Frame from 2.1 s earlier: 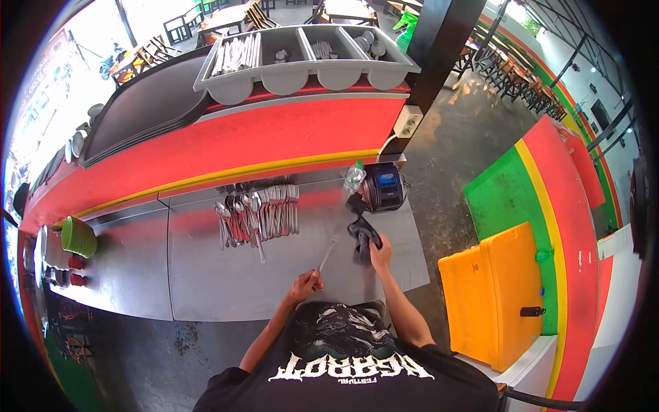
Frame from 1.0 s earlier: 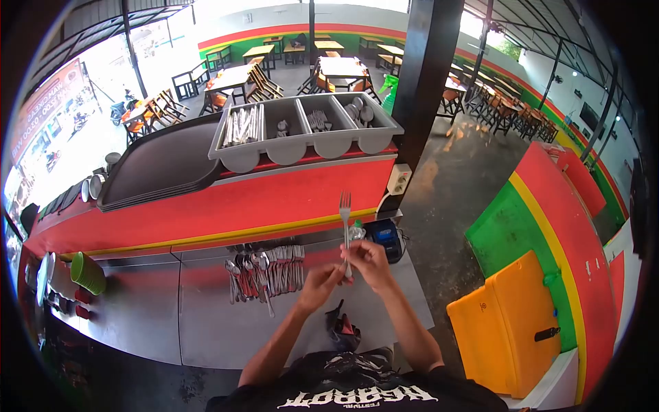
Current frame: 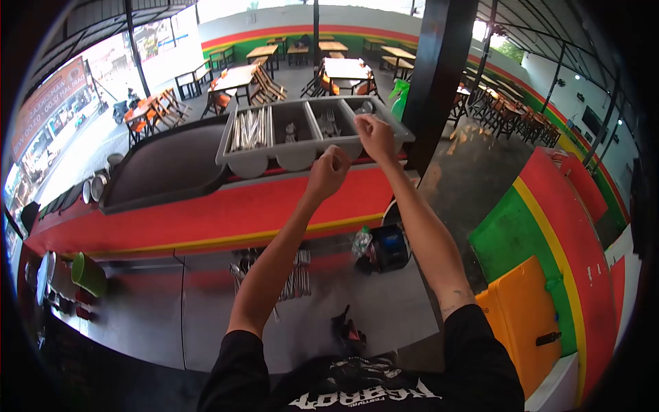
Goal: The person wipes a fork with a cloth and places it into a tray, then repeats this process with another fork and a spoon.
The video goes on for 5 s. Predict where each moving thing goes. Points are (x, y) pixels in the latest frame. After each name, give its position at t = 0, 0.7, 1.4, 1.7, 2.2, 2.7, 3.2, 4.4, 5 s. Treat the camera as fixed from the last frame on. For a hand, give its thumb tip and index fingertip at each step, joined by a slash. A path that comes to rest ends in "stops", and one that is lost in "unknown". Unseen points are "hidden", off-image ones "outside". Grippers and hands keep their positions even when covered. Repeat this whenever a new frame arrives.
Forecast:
dark gray and pink cloth: (347, 334) (346, 321) (349, 318) (352, 319) (349, 331) (339, 340) (345, 345) (360, 359) (373, 351)
metal fork: hidden hidden (313, 271) (314, 284) (329, 313) (329, 316) (334, 319) (344, 331) (352, 342)
left hand: (349, 159)/(343, 160) (306, 290)/(302, 286) (310, 290)/(304, 288) (315, 302)/(312, 303) (322, 330)/(321, 329) (320, 330)/(318, 329) (327, 337)/(325, 333) (340, 348)/(339, 346) (354, 348)/(355, 347)
right hand: (358, 120)/(358, 123) (349, 327)/(348, 318) (351, 321)/(351, 315) (351, 322)/(352, 315) (351, 324)/(351, 317) (350, 324)/(349, 319) (351, 328)/(352, 321) (354, 347)/(350, 331) (358, 337)/(356, 323)

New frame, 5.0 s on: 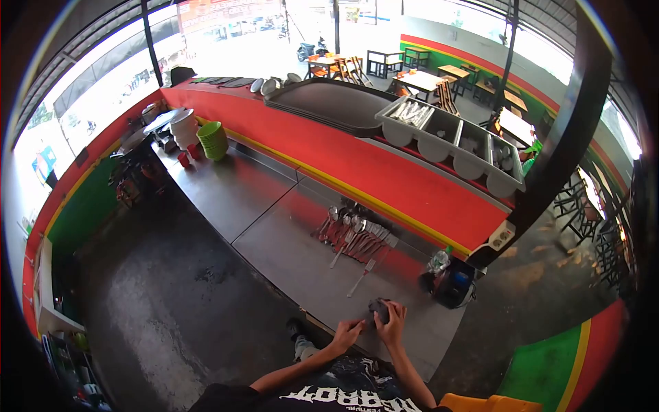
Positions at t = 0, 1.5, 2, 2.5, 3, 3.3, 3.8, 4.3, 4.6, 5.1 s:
dark gray and pink cloth: (379, 310) (418, 292) (381, 318) (381, 320) (394, 316) (440, 305) (362, 316) (403, 308) (409, 318) (401, 312)
metal fork: (367, 318) (382, 308) (392, 314) (390, 312) (385, 322) (370, 337) (377, 332) (385, 327) (396, 312) (409, 309)
left hand: (364, 323)/(365, 325) (354, 321)/(358, 326) (367, 324)/(369, 333) (371, 337)/(369, 336) (365, 341)/(359, 344) (351, 345)/(345, 351) (362, 318)/(363, 326) (358, 339)/(353, 352) (370, 333)/(366, 346) (379, 327)/(378, 342)
right hand: (376, 314)/(384, 302) (416, 292)/(424, 287) (394, 322)/(385, 316) (386, 319)/(385, 315) (404, 308)/(402, 306) (443, 300)/(446, 300) (362, 326)/(371, 306) (401, 309)/(409, 299) (410, 317)/(419, 310) (396, 324)/(388, 312)

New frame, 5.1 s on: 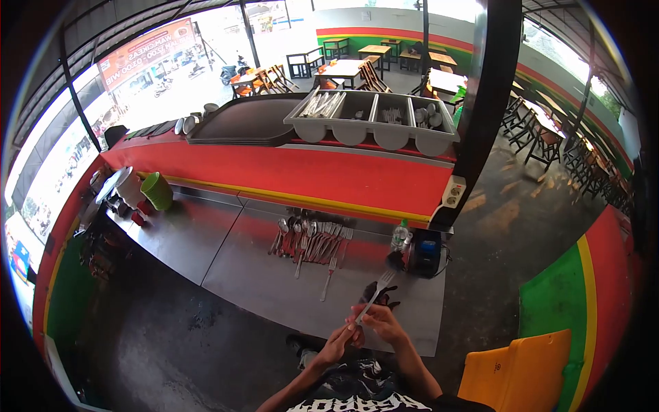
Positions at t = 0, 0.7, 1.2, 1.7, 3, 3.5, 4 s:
dark gray and pink cloth: (379, 297) (379, 297) (379, 297) (379, 297) (379, 297) (367, 315) (373, 308)
metal fork: (373, 298) (371, 263) (376, 134) (390, 111) hidden hidden hidden
left hand: (349, 324)/(355, 338) (348, 284)/(360, 296) (367, 169)/(376, 182) (390, 116)/(391, 133) (338, 264)/(330, 260) (321, 288)/(318, 288) (322, 289)/(319, 289)
right hand: (363, 317)/(353, 307) (362, 279)/(356, 272) (371, 155)/(369, 155) (387, 111)/(392, 113) (389, 105)/(395, 110) (354, 316)/(361, 303) (360, 309)/(367, 299)

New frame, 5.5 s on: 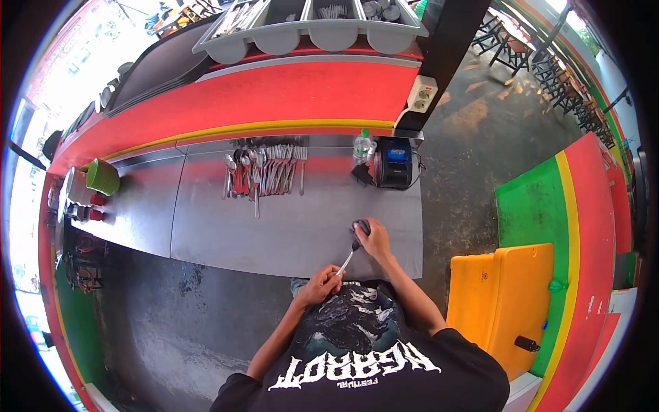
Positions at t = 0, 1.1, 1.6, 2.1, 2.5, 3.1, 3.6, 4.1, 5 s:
dark gray and pink cloth: (361, 231) (362, 243) (380, 236) (373, 245) (358, 250) (381, 242) (392, 230) (358, 252) (397, 229)
metal fork: (348, 259) (358, 250) (362, 262) (369, 254) (367, 241) (368, 258) (357, 262) (365, 236) (351, 263)
left hand: (340, 276)/(345, 273) (347, 269)/(343, 272) (350, 281)/(355, 280) (353, 280)/(355, 289) (349, 270)/(355, 279) (349, 283)/(347, 287) (341, 281)/(346, 292) (352, 270)/(349, 283) (335, 283)/(335, 296)
right hand: (357, 225)/(363, 222) (361, 236)/(357, 235) (373, 230)/(375, 228) (389, 243)/(370, 235) (356, 255)/(353, 247) (385, 231)/(381, 228) (412, 217)/(395, 211) (359, 242)/(354, 242) (414, 215)/(405, 213)

